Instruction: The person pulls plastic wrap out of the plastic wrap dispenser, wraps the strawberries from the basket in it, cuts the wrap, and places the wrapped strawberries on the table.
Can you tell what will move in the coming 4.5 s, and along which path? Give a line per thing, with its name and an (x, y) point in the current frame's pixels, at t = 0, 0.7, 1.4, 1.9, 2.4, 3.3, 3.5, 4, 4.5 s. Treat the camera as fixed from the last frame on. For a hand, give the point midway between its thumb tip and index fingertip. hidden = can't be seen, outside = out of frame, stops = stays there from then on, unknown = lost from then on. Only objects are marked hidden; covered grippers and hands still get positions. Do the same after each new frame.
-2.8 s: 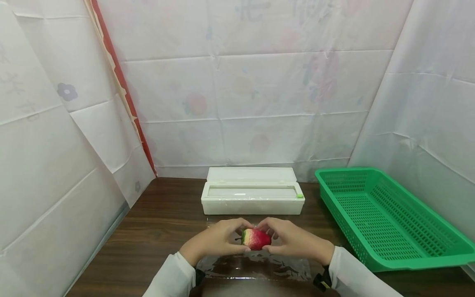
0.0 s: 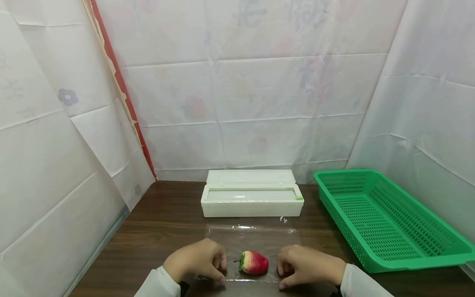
clear plastic wrap sheet: (252, 250) (253, 250) (253, 247) (253, 244) (254, 241) (253, 236) stops
left hand: (216, 277) (217, 282) (219, 280) (219, 270) (230, 257) (232, 253) (231, 254) (239, 243) (249, 257)
right hand: (275, 283) (277, 281) (277, 278) (276, 271) (266, 263) (264, 252) stops

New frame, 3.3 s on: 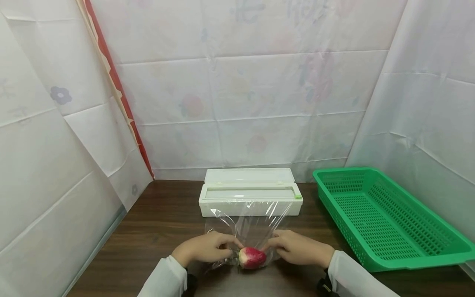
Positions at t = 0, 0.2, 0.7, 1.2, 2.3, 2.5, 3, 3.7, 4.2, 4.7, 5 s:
red strawberry: (252, 258) (253, 258) (253, 258) (254, 258) (253, 251) (252, 251) (252, 249) (252, 247) (252, 246) (251, 244) (250, 242)
clear plastic wrap sheet: (251, 236) (251, 236) (252, 236) (252, 234) (252, 232) (252, 232) (252, 231) (252, 228) stops
left hand: (230, 252) (229, 254) (237, 243) (247, 257) (244, 245) (244, 244) (242, 241) (241, 242) stops
right hand: (263, 252) (262, 252) (261, 252) (262, 252) (267, 240) (254, 250) (248, 254) (248, 250) (248, 247) stops

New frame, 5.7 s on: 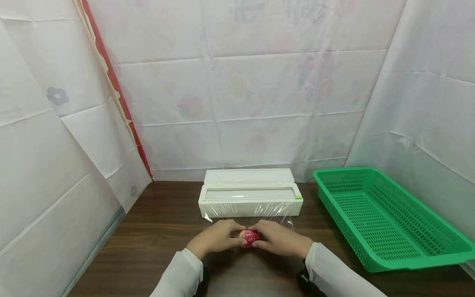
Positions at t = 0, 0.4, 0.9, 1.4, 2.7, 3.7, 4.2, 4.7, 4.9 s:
red strawberry: (249, 238) (250, 237) (250, 234) (250, 233) (251, 226) stops
left hand: (240, 237) (240, 236) (239, 232) (242, 235) (242, 225) (240, 225) stops
right hand: (244, 239) (244, 238) (245, 237) (245, 235) (246, 228) stops

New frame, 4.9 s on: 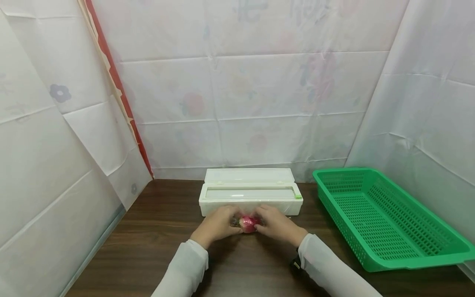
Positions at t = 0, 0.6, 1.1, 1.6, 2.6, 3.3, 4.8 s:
green sliding cutter tab: (298, 197) (298, 197) (298, 197) (298, 197) (298, 196) (297, 197) (289, 197)
left hand: (237, 224) (213, 195) (197, 190) (199, 194) stops
right hand: (246, 223) (244, 224) (245, 224) (249, 222) (284, 195) (284, 200) (281, 201)

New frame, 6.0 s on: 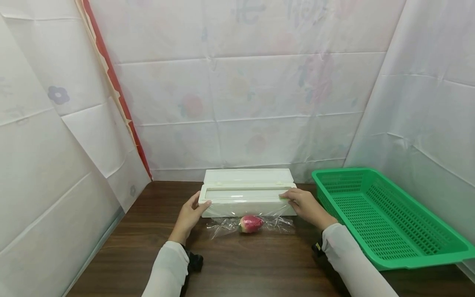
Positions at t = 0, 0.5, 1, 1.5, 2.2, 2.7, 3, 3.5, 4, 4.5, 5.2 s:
green sliding cutter tab: (283, 196) (283, 197) (283, 196) (283, 197) (281, 197) (279, 197) (278, 197) (278, 197) (278, 197) (277, 197) (273, 197)
right hand: (278, 200) (277, 199) (273, 199) (274, 201) (273, 200) (272, 200) (271, 200) (271, 198) (269, 200) stops

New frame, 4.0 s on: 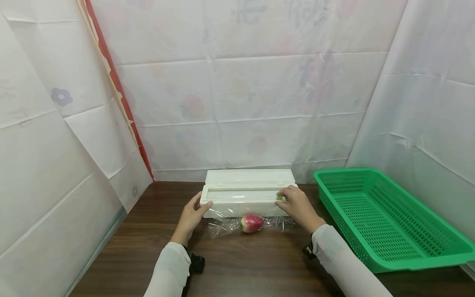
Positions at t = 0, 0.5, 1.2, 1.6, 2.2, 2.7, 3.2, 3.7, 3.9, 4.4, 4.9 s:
green sliding cutter tab: (279, 198) (279, 197) (274, 197) (272, 198) (269, 198) (268, 198) (268, 197) (268, 197) (266, 198) (264, 197) (260, 198)
right hand: (270, 201) (269, 200) (267, 200) (266, 200) (265, 201) (265, 199) (258, 198) (258, 201) stops

